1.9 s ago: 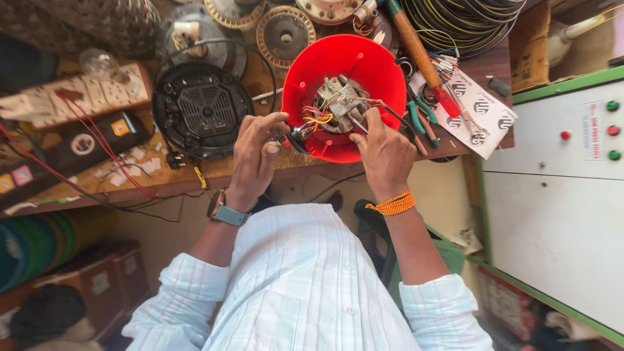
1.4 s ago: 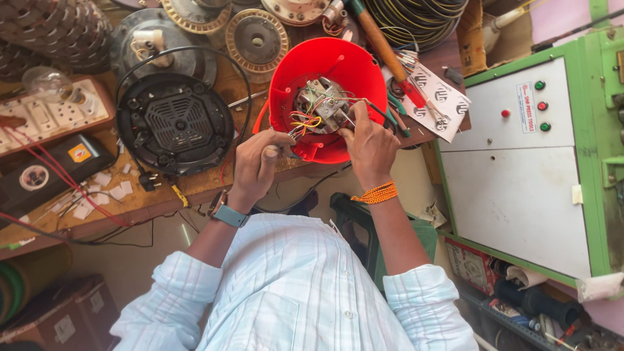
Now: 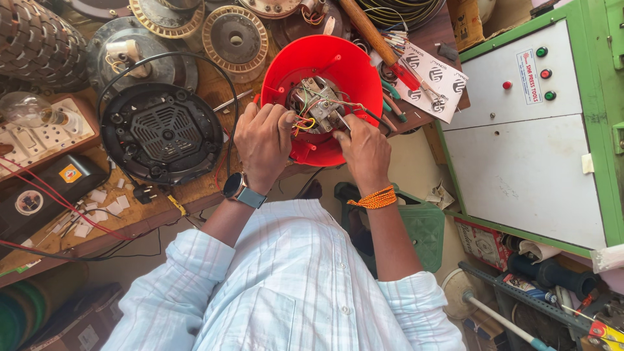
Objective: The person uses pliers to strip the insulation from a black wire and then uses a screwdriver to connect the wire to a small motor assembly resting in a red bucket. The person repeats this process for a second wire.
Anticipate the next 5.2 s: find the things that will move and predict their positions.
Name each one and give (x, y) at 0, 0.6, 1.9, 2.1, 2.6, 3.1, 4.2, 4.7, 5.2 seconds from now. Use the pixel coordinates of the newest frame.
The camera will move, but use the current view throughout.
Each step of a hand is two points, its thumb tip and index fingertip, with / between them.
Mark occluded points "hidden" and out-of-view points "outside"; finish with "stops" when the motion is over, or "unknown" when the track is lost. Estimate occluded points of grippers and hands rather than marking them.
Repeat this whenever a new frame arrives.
small green-handled screwdriver: (346, 125) (349, 126) (348, 140) (385, 152) (406, 189) (429, 198) (445, 193) (443, 190) (391, 184)
carbon brush with spring and brass tab: hidden hidden (342, 145) (361, 139) (403, 166) (424, 186) (435, 193) (431, 191) (386, 192)
left hand: (293, 110)/(284, 121) (291, 109)/(284, 119) (288, 99)/(281, 112) (287, 97)/(279, 109) (332, 163)/(334, 173) (418, 188)/(413, 177) (437, 197)/(429, 187) (420, 192)/(414, 185) (380, 196)/(372, 185)
right hand: (336, 131)/(347, 125) (338, 131)/(348, 121) (345, 148)/(355, 147) (364, 152)/(366, 149) (411, 171)/(398, 171) (437, 186)/(416, 189) (448, 197)/(429, 197) (438, 198)/(427, 186) (388, 182)/(382, 178)

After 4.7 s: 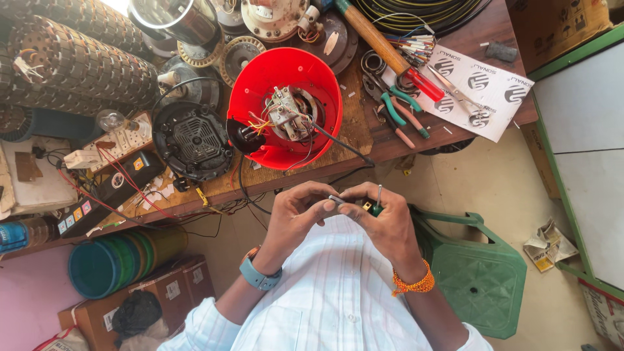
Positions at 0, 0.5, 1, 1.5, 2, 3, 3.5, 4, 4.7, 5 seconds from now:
red plastic motor housing with motor: (285, 108) (285, 108) (285, 108) (285, 108) (285, 108) (274, 130) (272, 133) (289, 130) (270, 124) (281, 112)
small green-handled screwdriver: (377, 205) (392, 198) (392, 143) (373, 139) stops
carbon brush with spring and brass tab: (346, 203) (277, 195) (270, 196) (278, 200) (305, 181) (330, 108) (340, 119) (357, 99) (371, 102) (392, 86)
black rotary switch with red knob: (245, 136) (245, 136) (245, 136) (245, 136) (245, 136) (238, 101) (252, 88) (252, 78) (260, 83) (260, 83)
left hand: (332, 202)/(335, 194) (262, 196)/(265, 186) (255, 196)/(257, 189) (262, 197)/(267, 191) (264, 181)/(266, 168) (214, 115)/(213, 82) (230, 87)/(239, 52) (231, 78)/(233, 58) (280, 119)/(277, 100) (287, 103)/(289, 91)
right hand: (340, 210)/(344, 197) (378, 195)/(379, 190) (381, 140)/(384, 126) (382, 139)/(373, 136) (306, 183)/(307, 177) (335, 113)/(331, 114) (347, 115)/(340, 120) (364, 99)/(357, 100) (375, 102)/(369, 104) (396, 85)/(389, 89)

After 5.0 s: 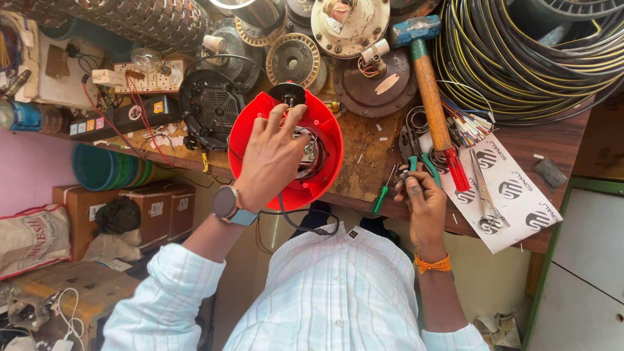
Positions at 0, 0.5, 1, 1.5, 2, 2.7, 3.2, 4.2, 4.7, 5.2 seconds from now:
red plastic motor housing with motor: (286, 148) (288, 148) (274, 156) (271, 150) (273, 148) (277, 143) (273, 143) (258, 142) (254, 141) (245, 140)
carbon brush with spring and brass tab: (407, 176) (436, 170) (318, 159) (322, 145) (311, 152) (316, 146) (311, 146) stops
left hand: (292, 149)/(299, 139) (316, 153)/(314, 147) (293, 177)/(287, 167) (275, 174)/(275, 158) (265, 170)/(264, 154) (270, 171)/(268, 149) (271, 170)/(267, 148) (245, 156)/(248, 138) (231, 163)/(235, 154) (204, 156)/(220, 148)
right hand: (410, 179)/(403, 177) (443, 172)/(435, 171) (310, 165)/(312, 157) (318, 154)/(312, 146) (294, 149)/(293, 147) (305, 150)/(302, 150) (294, 147)/(293, 140) (291, 148)/(295, 148) (299, 151)/(295, 144) (290, 153)/(286, 130)

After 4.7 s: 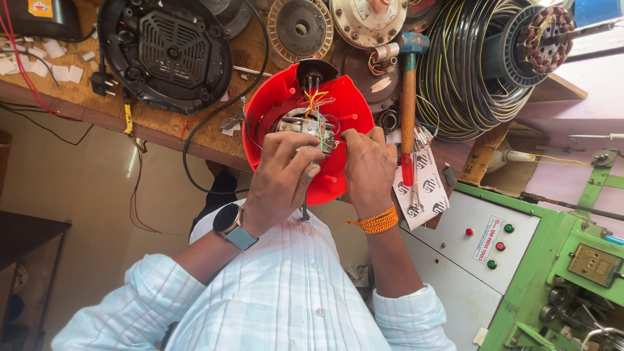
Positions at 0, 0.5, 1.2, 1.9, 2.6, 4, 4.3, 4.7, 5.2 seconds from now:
red plastic motor housing with motor: (309, 132) (309, 132) (315, 135) (330, 126) (361, 128) (352, 118) (349, 115) (352, 126) (353, 127)
carbon brush with spring and brass tab: (338, 139) (348, 147) (346, 152) stops
left hand: (317, 165)/(320, 154) (299, 157)/(312, 147) (301, 149)/(309, 158) (285, 139)/(270, 88) (309, 110)/(322, 58) (343, 156)/(342, 150) (336, 153)/(341, 142) (343, 168)/(355, 154) (337, 165)/(336, 163)
right hand: (349, 149)/(345, 140) (347, 152)/(349, 127) (356, 149)/(358, 125) (378, 158)/(391, 130) (384, 188)/(408, 155) (409, 181)/(404, 173) (409, 186)/(406, 176) (399, 185)/(398, 174) (383, 175)/(384, 164)

